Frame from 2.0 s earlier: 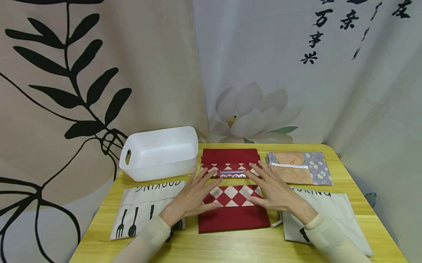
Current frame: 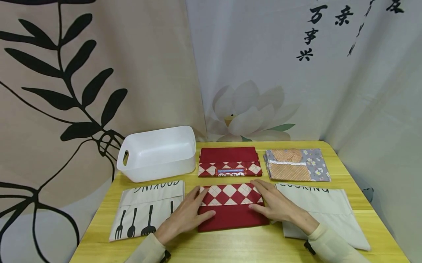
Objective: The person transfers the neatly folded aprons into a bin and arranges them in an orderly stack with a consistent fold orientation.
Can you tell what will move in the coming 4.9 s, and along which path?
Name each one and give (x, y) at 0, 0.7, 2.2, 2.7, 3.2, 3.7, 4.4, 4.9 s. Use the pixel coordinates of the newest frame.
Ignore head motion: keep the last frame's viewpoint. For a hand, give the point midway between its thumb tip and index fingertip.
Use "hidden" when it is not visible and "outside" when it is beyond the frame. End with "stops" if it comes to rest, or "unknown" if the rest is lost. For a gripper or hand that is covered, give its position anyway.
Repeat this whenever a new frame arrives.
red apron with diamond pattern: (232, 207) (232, 207) (232, 207) (231, 207) (232, 205) (230, 198) (227, 187) (225, 178)
left hand: (208, 199) (204, 200) (203, 200) (203, 200) (200, 197) (197, 189) (194, 178) (190, 170)
right hand: (246, 193) (249, 190) (251, 193) (251, 192) (251, 188) (252, 181) (252, 171) (251, 164)

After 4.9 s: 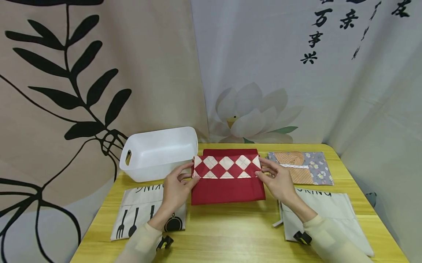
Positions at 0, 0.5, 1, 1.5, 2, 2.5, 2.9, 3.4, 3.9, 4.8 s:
red apron with diamond pattern: (228, 179) (223, 171) (216, 167) (209, 164) (201, 161) (195, 157) (190, 154) (183, 152) (177, 151) (167, 148)
left hand: (192, 170) (187, 163) (180, 158) (173, 156) (165, 153) (159, 151) (154, 148) (147, 146) (142, 144) (132, 142)
right hand: (253, 166) (248, 158) (241, 153) (234, 149) (226, 146) (220, 142) (214, 138) (208, 136) (202, 134) (191, 131)

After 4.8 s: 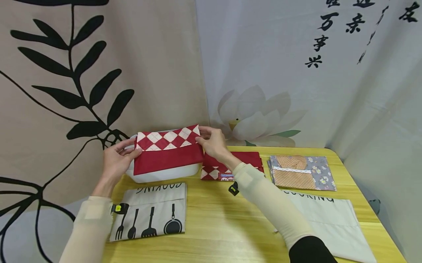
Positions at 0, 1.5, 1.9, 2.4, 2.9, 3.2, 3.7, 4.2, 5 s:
left hand: (134, 143) (131, 140) (132, 142) (130, 140) (134, 139) (139, 140) (147, 142) (155, 143) (169, 144)
right hand: (193, 133) (185, 132) (184, 134) (183, 136) (179, 136) (179, 135) (182, 136) (190, 138) (203, 142)

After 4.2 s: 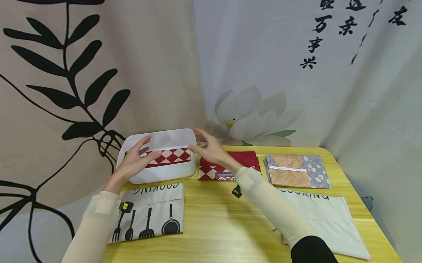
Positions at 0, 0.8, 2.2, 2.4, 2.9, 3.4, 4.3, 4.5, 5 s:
red diamond apron with cartoon label: (226, 167) (226, 167) (226, 167) (226, 167) (226, 167) (226, 167) (235, 163) (235, 164) (236, 168)
left hand: (153, 143) (167, 144) (205, 149) (213, 150) (221, 156) (219, 161) (218, 166) (217, 167) (215, 170)
right hand: (188, 138) (201, 141) (239, 150) (244, 151) (250, 153) (249, 157) (249, 162) (250, 163) (252, 166)

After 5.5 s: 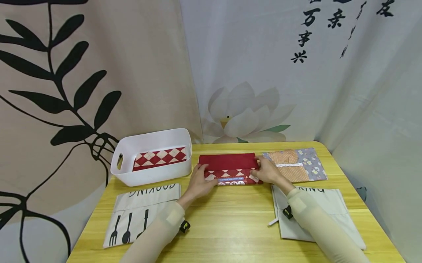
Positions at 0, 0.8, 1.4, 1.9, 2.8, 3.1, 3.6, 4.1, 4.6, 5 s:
red diamond apron with cartoon label: (229, 169) (232, 174) (233, 176) (235, 176) (239, 173) (240, 172) (240, 169) (240, 168) (237, 165) (234, 163)
left hand: (209, 172) (201, 175) (200, 175) (201, 176) (203, 173) (203, 171) (202, 169) (201, 167) (199, 164) (195, 161)
right hand: (249, 164) (252, 167) (255, 167) (256, 166) (263, 162) (265, 161) (266, 159) (267, 157) (266, 154) (263, 152)

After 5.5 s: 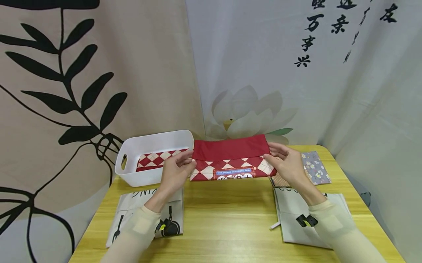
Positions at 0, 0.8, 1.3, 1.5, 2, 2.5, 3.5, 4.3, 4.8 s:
red diamond apron with cartoon label: (231, 159) (223, 153) (217, 151) (214, 150) (209, 150) (203, 149) (189, 149) (178, 150) (172, 149)
left hand: (191, 157) (182, 151) (175, 149) (173, 148) (168, 148) (162, 148) (149, 147) (139, 149) (133, 149)
right hand: (262, 149) (253, 144) (247, 141) (244, 141) (238, 141) (233, 140) (217, 139) (207, 138) (200, 137)

